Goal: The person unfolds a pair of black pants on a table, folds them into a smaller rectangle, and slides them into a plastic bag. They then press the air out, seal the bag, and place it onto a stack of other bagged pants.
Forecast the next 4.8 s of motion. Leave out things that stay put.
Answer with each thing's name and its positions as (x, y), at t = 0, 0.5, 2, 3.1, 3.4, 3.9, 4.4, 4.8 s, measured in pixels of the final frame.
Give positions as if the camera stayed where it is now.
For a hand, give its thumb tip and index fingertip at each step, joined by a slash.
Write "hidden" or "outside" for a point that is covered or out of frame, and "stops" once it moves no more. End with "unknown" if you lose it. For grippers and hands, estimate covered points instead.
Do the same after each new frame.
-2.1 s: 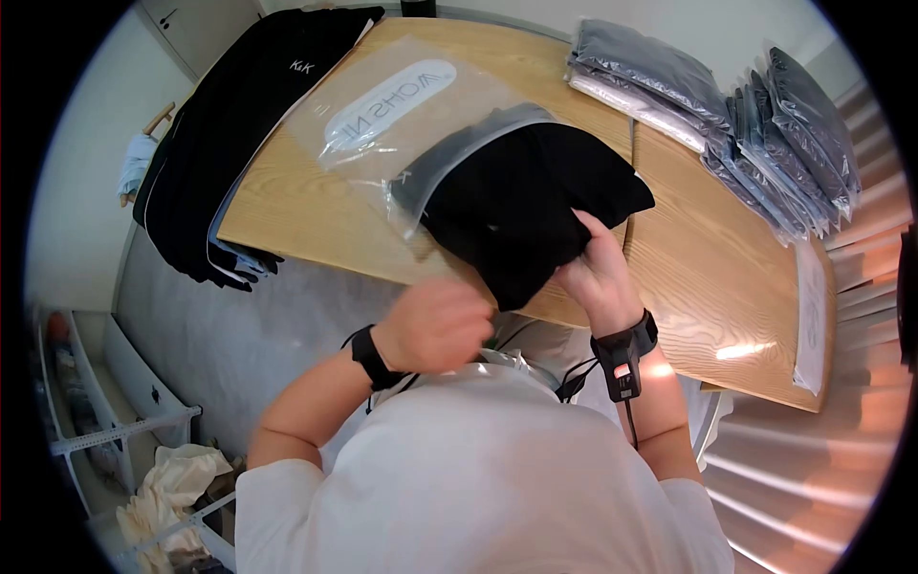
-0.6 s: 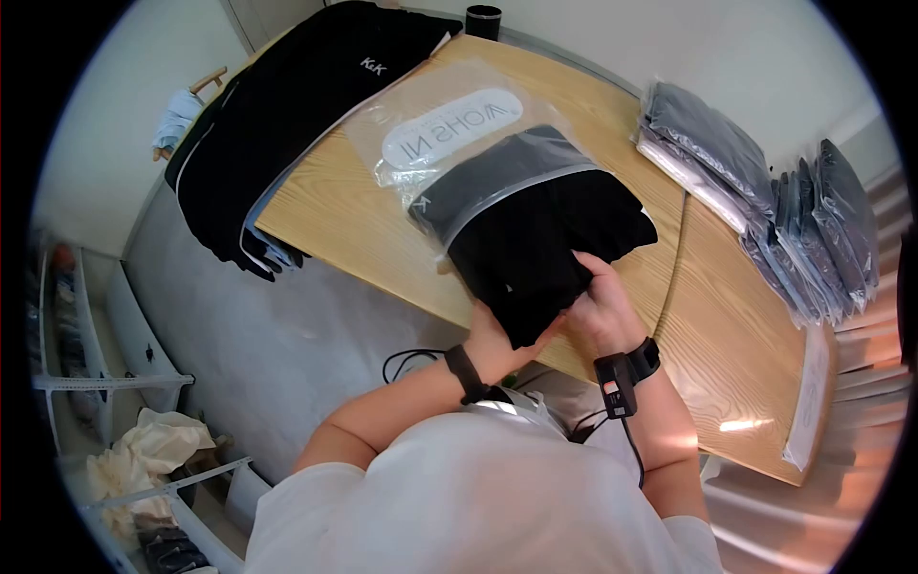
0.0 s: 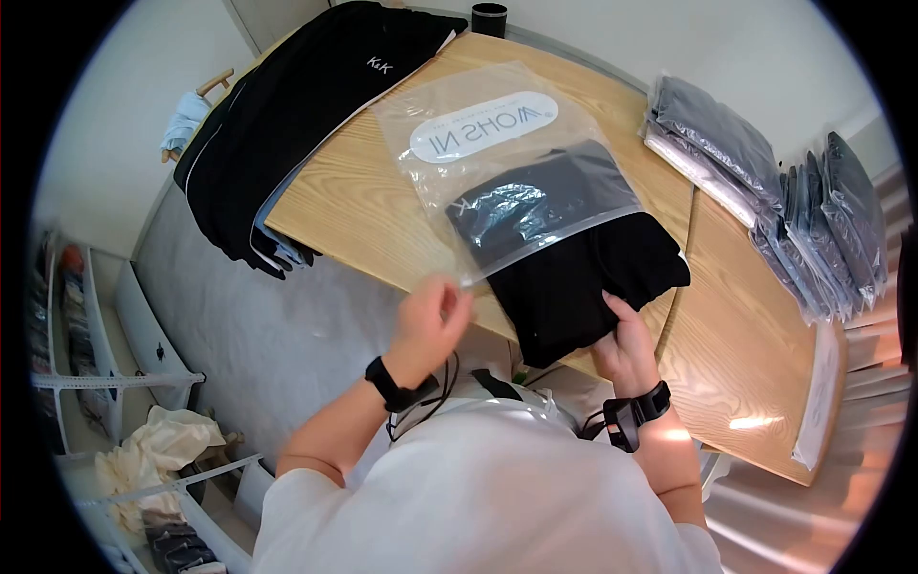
folded black pants: (565, 247) (548, 229) (482, 203) (529, 158) (552, 150) (542, 137) (547, 149) (557, 163)
clear IN SHOW plastic bag: (505, 169) (491, 172) (462, 159) (537, 179) (557, 188) (555, 191) (562, 211) (563, 223)
left hand: (470, 297)/(458, 288) (477, 306)/(469, 303) (556, 319)/(548, 302) (560, 379)/(578, 345) (553, 387)/(577, 353) (545, 388)/(575, 358) (444, 298)/(447, 303) (468, 297)/(461, 323)
right hand: (607, 287)/(592, 276) (576, 260)/(560, 250) (486, 222)/(485, 204) (543, 186)/(537, 183) (565, 177)/(555, 174) (527, 181)/(526, 179) (604, 335)/(592, 329) (673, 284)/(666, 294)

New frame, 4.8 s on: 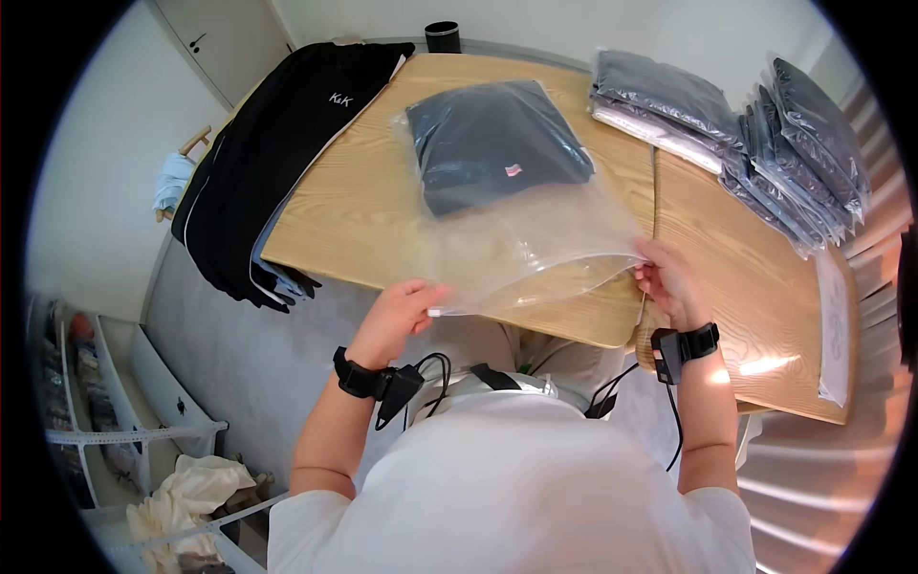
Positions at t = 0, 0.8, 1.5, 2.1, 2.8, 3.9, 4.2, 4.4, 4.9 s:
folded black pants: (496, 146) (509, 189) (508, 167) (574, 189) (552, 228) (546, 237) (550, 234) (549, 227) (544, 214)
clear IN SHOW plastic bag: (514, 198) (515, 243) (517, 92) (577, 185) (557, 237) (552, 243) (552, 239) (554, 232) (546, 219)
left hand: (441, 281)/(440, 307) (423, 317)/(445, 282) outside (421, 171)/(450, 196) (430, 247)/(450, 272) (433, 257)/(450, 280) (484, 250)/(482, 213) (529, 267)/(547, 218) (532, 270)/(539, 221)
right hand: (641, 236)/(637, 248) (627, 304)/(598, 273) (727, 4)/(697, 18) (727, 206)/(687, 227) (668, 298)/(656, 307) (563, 294)/(576, 251) (542, 267)/(557, 222) stops

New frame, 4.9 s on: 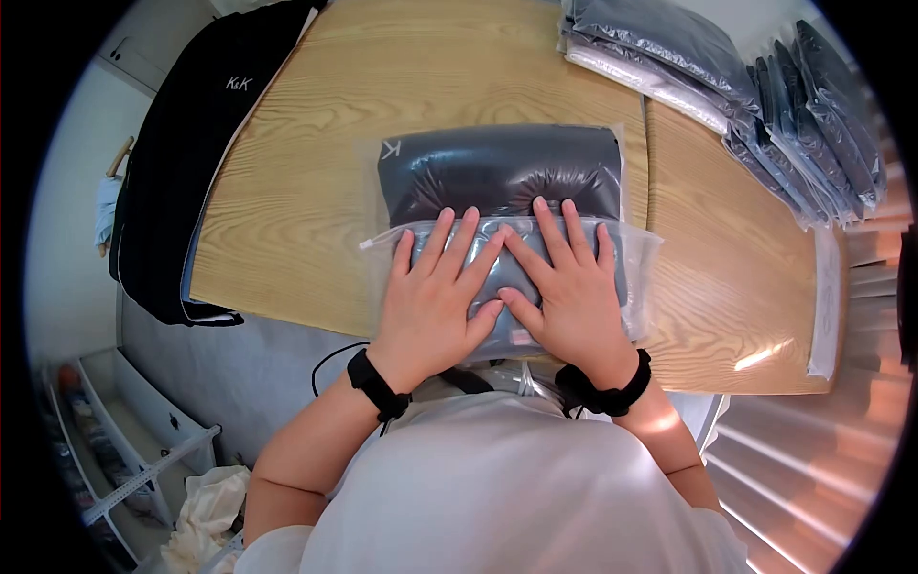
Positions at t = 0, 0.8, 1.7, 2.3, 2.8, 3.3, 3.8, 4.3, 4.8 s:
folded black pants: (502, 232) (504, 233) (513, 243) (543, 242) (481, 103) (511, 155) (503, 280) (498, 239) (499, 244)
clear IN SHOW plastic bag: (506, 238) (509, 239) (514, 248) (550, 238) (481, 103) (511, 155) (503, 280) (498, 239) (502, 245)
left hand: (491, 299)/(497, 232) (474, 308)/(476, 233) (420, 373)/(441, 327) (295, 202)/(316, 182) (371, 184)/(370, 140) (342, 193)/(349, 188) (426, 289)/(397, 204) (493, 314)/(502, 222) (490, 303)/(506, 215)
right hand: (508, 288)/(514, 231) (494, 301)/(493, 240) (618, 315)/(623, 275) (707, 296)/(701, 205) (627, 137)/(626, 123) (653, 202)/(650, 173) (589, 311)/(618, 268) (510, 295)/(520, 232) (512, 293)/(524, 232)

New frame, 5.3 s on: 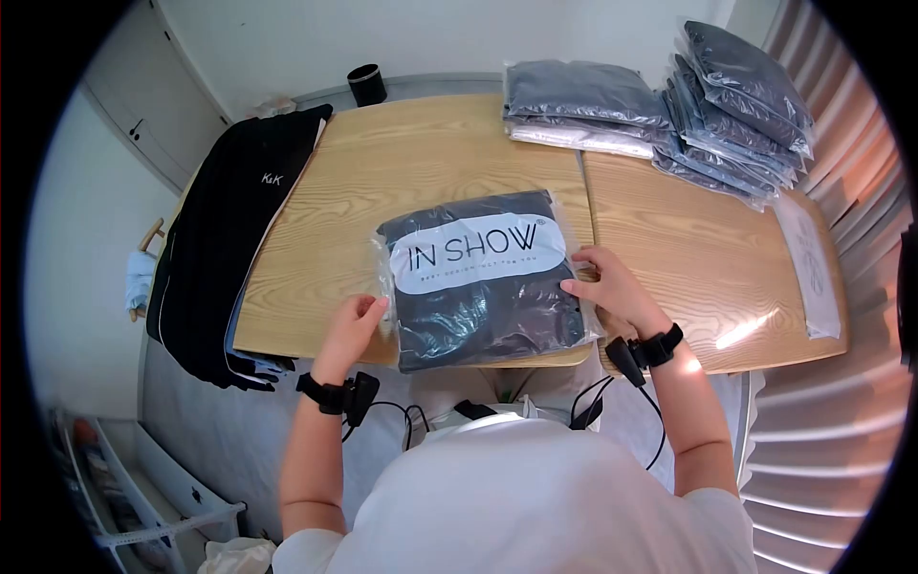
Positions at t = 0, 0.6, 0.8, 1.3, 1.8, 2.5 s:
folded black pants: (480, 280) (483, 278) (486, 279) (526, 271) (523, 252) (596, 78)
clear IN SHOW plastic bag: (480, 280) (486, 278) (489, 280) (526, 273) (521, 256) (596, 77)
left hand: (384, 296)/(376, 300) (403, 289)/(404, 282) (409, 287)/(413, 289) (459, 276)/(456, 259) (436, 279)/(444, 256) (393, 276)/(413, 284)
right hand: (565, 282)/(576, 257) (562, 266)/(574, 253) (588, 254)/(591, 237) (589, 294)/(538, 282) (592, 267)/(553, 240) (612, 79)/(601, 72)

